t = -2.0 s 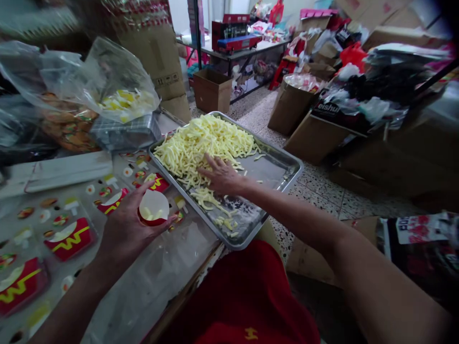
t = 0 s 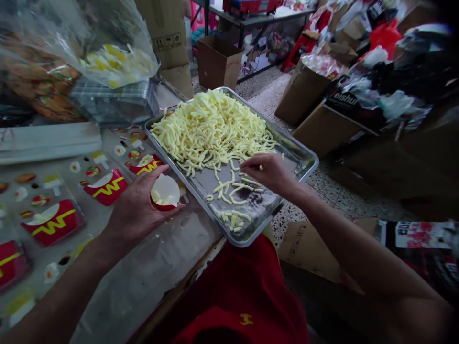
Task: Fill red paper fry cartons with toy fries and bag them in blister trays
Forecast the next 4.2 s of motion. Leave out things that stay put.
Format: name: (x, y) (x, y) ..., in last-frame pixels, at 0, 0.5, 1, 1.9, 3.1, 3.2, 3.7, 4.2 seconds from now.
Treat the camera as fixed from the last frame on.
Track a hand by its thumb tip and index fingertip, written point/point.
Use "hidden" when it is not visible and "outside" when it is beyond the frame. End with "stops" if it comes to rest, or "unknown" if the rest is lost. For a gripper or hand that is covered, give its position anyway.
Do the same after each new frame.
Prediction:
red paper fry carton: (165, 194) (175, 197) (193, 197) (180, 199) (198, 183) (186, 181) (168, 190) (175, 188)
small bunch of yellow toy fries: hidden (236, 184) (240, 184) hidden (196, 176) (183, 176) (164, 185) (172, 183)
left hand: (185, 204)/(171, 169) (192, 207)/(179, 168) (214, 219)/(204, 170) (194, 213)/(181, 172) (217, 191)/(201, 158) (208, 190)/(190, 157) (191, 200)/(172, 165) (195, 199)/(179, 165)
right hand: (242, 171)/(239, 171) (240, 185)/(237, 189) (245, 185)/(242, 183) (211, 175)/(214, 173) (252, 184)/(250, 181) (246, 196)/(243, 197) (227, 195)/(217, 185) (214, 181)/(216, 180)

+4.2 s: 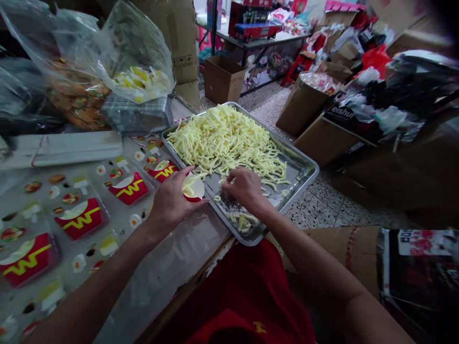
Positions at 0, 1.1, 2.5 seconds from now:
red paper fry carton: (192, 189) (207, 188) (188, 202)
small bunch of yellow toy fries: (190, 184) (205, 184) (185, 198)
left hand: (210, 199)/(196, 169) (218, 199)/(204, 170) (199, 203)/(184, 181)
right hand: (225, 185)/(227, 184) (218, 179)/(217, 177) (196, 194)/(196, 197)

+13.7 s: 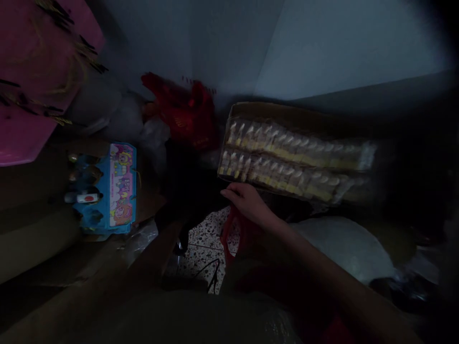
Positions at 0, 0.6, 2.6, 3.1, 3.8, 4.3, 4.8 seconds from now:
right hand: (222, 190)/(230, 200) (219, 209)/(226, 199) unknown

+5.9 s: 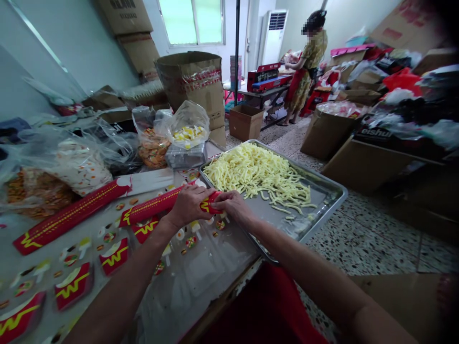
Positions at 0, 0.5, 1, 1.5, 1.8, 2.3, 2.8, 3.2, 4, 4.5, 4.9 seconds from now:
red paper fry carton: (211, 203) (227, 198) (250, 217) (240, 211) (237, 204) (216, 203) (229, 212) (235, 205) (254, 193) (265, 181) (257, 183)
red paper fry carton: hidden (200, 196) (199, 206) stops
left hand: (211, 214)/(214, 192) (206, 204)/(202, 179) (237, 222)/(251, 204) (247, 222)/(242, 198) (248, 216)/(237, 189) (233, 210)/(214, 188) (243, 225)/(228, 194) (247, 218)/(232, 191) (262, 206)/(251, 190) (271, 188)/(262, 171) (268, 189)/(252, 173)
right hand: (213, 207)/(214, 208) (227, 201)/(230, 205) (254, 216)/(252, 219) (298, 199)/(291, 194) (294, 199)/(287, 194) (271, 223)/(253, 205) (261, 213)/(263, 219) (262, 205)/(261, 205) (258, 184)/(260, 185) (270, 178)/(268, 177) (277, 184)/(273, 177)

